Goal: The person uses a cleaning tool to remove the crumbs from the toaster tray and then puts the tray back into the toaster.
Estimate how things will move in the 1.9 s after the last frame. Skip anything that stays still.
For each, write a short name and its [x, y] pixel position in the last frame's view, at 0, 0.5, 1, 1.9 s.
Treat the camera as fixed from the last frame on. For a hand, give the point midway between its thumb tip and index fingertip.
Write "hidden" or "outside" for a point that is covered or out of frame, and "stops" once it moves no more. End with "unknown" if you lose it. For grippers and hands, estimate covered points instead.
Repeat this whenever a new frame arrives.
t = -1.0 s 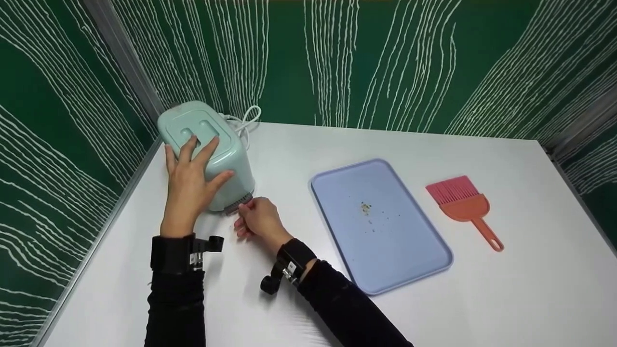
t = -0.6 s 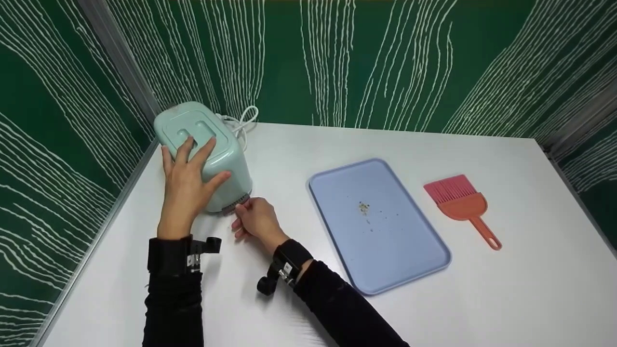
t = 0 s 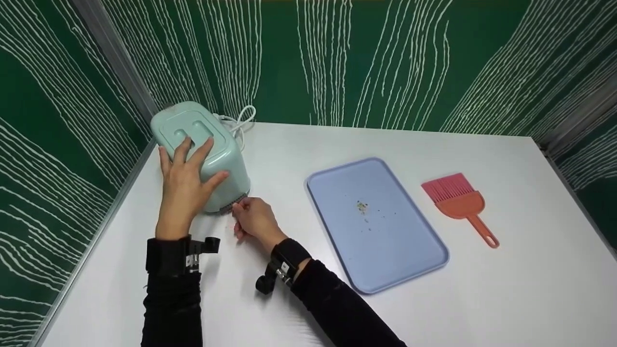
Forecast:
right hand: [247, 210] [247, 208] [245, 210] [270, 202]

